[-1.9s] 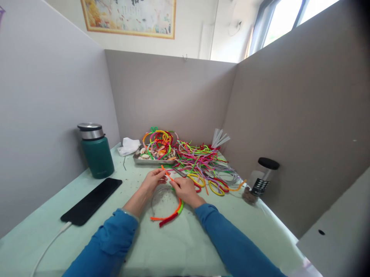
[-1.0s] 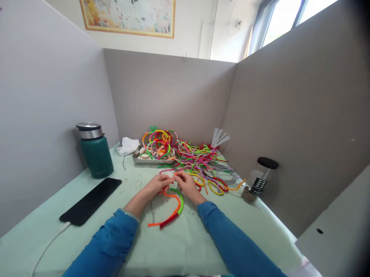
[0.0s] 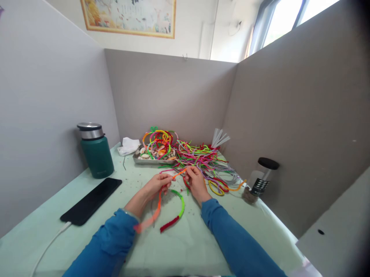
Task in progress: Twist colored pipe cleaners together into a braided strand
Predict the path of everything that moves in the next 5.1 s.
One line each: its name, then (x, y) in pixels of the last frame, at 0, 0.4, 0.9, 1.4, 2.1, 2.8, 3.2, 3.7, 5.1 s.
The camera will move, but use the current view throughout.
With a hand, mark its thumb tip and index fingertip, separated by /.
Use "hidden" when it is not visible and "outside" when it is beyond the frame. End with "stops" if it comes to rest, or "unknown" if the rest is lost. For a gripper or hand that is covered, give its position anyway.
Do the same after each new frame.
orange pipe cleaner: (161, 190) (164, 180) (164, 178) (172, 179) (174, 179) (162, 186) (169, 181) (168, 176) (174, 178)
left hand: (174, 178)/(175, 182) (171, 176)/(170, 178) (168, 175)/(169, 174) (174, 181)/(176, 180) (174, 179)/(172, 183) (172, 181)/(169, 184) (174, 179)/(173, 182) (169, 176)/(169, 178) (173, 179)/(172, 184)
right hand: (188, 169)/(187, 171) (188, 169)/(187, 170) (187, 169)/(185, 170) (177, 176)/(175, 178) (177, 176)/(176, 179) (176, 178)/(174, 179) (179, 174)/(177, 177) (178, 175)/(177, 177) (182, 171)/(181, 174)

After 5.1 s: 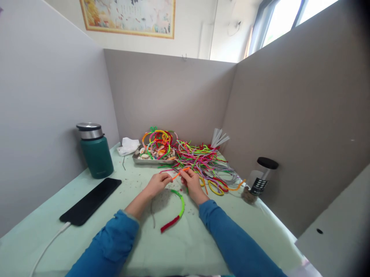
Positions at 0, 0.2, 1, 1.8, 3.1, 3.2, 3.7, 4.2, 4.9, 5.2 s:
orange pipe cleaner: (173, 178) (172, 178) (172, 177) (173, 182) hidden hidden (140, 195) (143, 194) stops
left hand: (172, 179)/(172, 184) (170, 180)/(171, 180) (171, 178)/(174, 175) (174, 181)/(172, 187) (198, 112)/(194, 120) (189, 133)/(187, 138) (177, 177)/(178, 179) (176, 176)/(177, 176) (175, 177)/(177, 174) (175, 179)/(176, 173)
right hand: (182, 171)/(181, 174) (182, 171)/(181, 173) (180, 173)/(179, 177) (177, 176)/(176, 178) (171, 186)/(172, 187) (172, 183)/(172, 185) (178, 175)/(178, 177) stops

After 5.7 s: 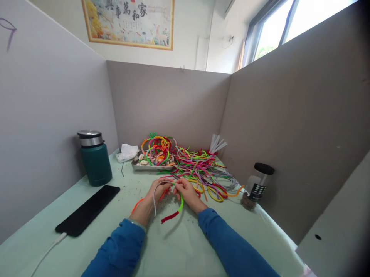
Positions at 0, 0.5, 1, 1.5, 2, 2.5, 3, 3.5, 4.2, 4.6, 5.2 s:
orange pipe cleaner: (141, 201) (140, 202) (162, 198) (164, 198) (162, 200) (163, 200) (142, 201) stops

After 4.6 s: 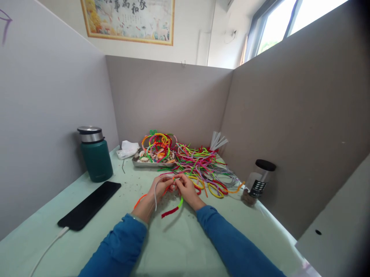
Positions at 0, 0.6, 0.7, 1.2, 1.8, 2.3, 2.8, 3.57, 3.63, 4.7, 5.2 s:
orange pipe cleaner: (144, 196) (144, 197) (144, 197) (165, 195) (174, 183) (177, 180) (166, 210) (177, 226) (177, 226) (150, 201) (145, 190)
headband partly wrapped in red and green: (182, 199) (183, 200) (183, 199) (185, 197) (185, 197) (185, 195) (185, 197) (184, 200) (185, 200) (185, 202) (185, 206)
left hand: (176, 181)/(176, 182) (177, 180)/(175, 184) (177, 180)/(176, 184) (174, 178)/(175, 179) (175, 181)/(173, 182) (176, 182)/(173, 186) (176, 176)/(179, 173) (173, 183)/(175, 180) (172, 183)/(175, 181) (173, 181)/(171, 184) (171, 183)/(165, 188)
right hand: (177, 180)/(174, 178) (177, 179)/(175, 182) (177, 179)/(175, 182) (179, 177)/(177, 180) (182, 176)/(180, 179) (184, 176)/(182, 178) (182, 177)/(180, 179) (177, 179)/(177, 184) (177, 179)/(177, 183) (177, 181)/(177, 186) (174, 185)/(174, 189)

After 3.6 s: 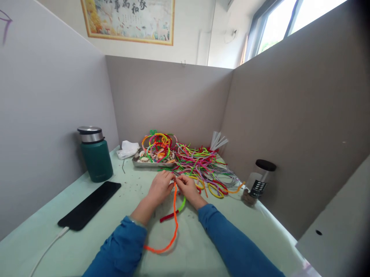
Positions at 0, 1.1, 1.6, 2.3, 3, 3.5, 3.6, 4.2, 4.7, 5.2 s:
orange pipe cleaner: (176, 226) (149, 202) (144, 190) (155, 169) (159, 166) (156, 171) (151, 175) (147, 183) (146, 189) (160, 201)
left hand: (172, 183)/(174, 181) (173, 181)/(171, 184) (171, 183)/(165, 188) (172, 181)/(168, 186) (172, 182)/(175, 180) (172, 182)/(174, 182) (171, 181)/(172, 183) (171, 182)/(171, 187) stops
right hand: (176, 179)/(177, 184) (177, 181)/(177, 186) (174, 185)/(174, 190) (173, 187)/(171, 185) (177, 183)/(177, 183) (178, 182)/(176, 182) (180, 180)/(177, 178) (178, 184)/(175, 181) stops

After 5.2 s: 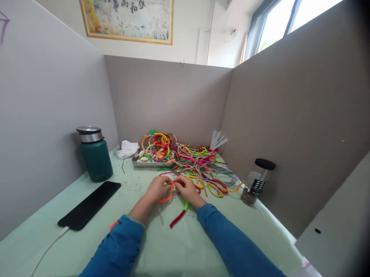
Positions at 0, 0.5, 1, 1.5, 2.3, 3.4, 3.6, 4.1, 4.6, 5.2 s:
orange pipe cleaner: (160, 201) (154, 212) (157, 210) (156, 212) (160, 207) (152, 179) (153, 181) (152, 178) (155, 169) (155, 170)

